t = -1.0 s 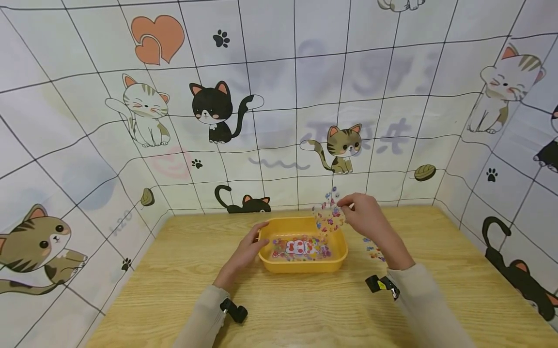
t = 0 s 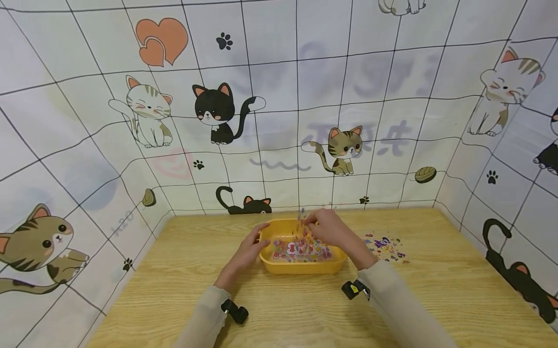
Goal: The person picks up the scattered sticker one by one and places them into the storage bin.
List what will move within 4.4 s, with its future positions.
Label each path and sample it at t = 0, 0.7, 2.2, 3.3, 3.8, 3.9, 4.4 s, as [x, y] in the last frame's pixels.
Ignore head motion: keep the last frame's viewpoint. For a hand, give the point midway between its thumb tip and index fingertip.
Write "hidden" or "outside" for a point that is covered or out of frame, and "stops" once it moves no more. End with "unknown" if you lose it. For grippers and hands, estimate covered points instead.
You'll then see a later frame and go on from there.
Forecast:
clear sticker sheet with pink and multicolored stickers: [303, 237] [301, 248] stops
right hand: [309, 225] [319, 237] [317, 245] [324, 241] [336, 229] [341, 227] [367, 224]

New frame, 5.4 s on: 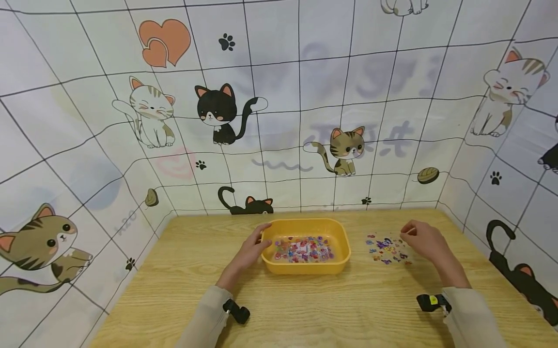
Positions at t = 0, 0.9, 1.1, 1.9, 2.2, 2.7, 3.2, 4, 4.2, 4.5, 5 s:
clear sticker sheet with purple and multicolored stickers: [387, 249] [387, 249] [387, 247] [388, 246] [388, 246] [390, 251] [391, 245] [392, 237] [391, 236] [390, 233] [388, 229]
right hand: [406, 234] [406, 249] [406, 249] [409, 247] [408, 253] [415, 248] [416, 236] [416, 229] [415, 227] [413, 225] [411, 220]

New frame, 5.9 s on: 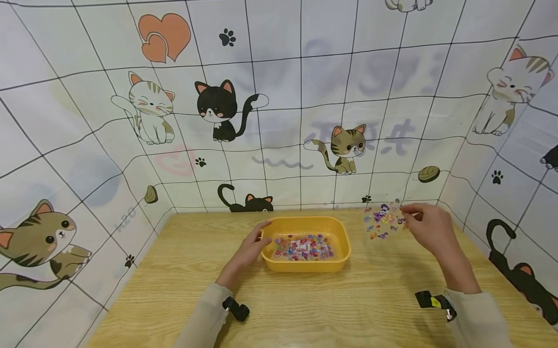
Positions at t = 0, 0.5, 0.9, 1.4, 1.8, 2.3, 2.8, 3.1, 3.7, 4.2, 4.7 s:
clear sticker sheet with purple and multicolored stickers: [384, 219] [378, 217] [372, 215] [361, 217] [346, 219] [328, 224] [315, 233] [303, 236] [301, 244] [302, 248] [301, 249]
right hand: [406, 211] [402, 210] [395, 209] [383, 211] [364, 212] [344, 216] [322, 220] [311, 223] [327, 240] [322, 249] [322, 252]

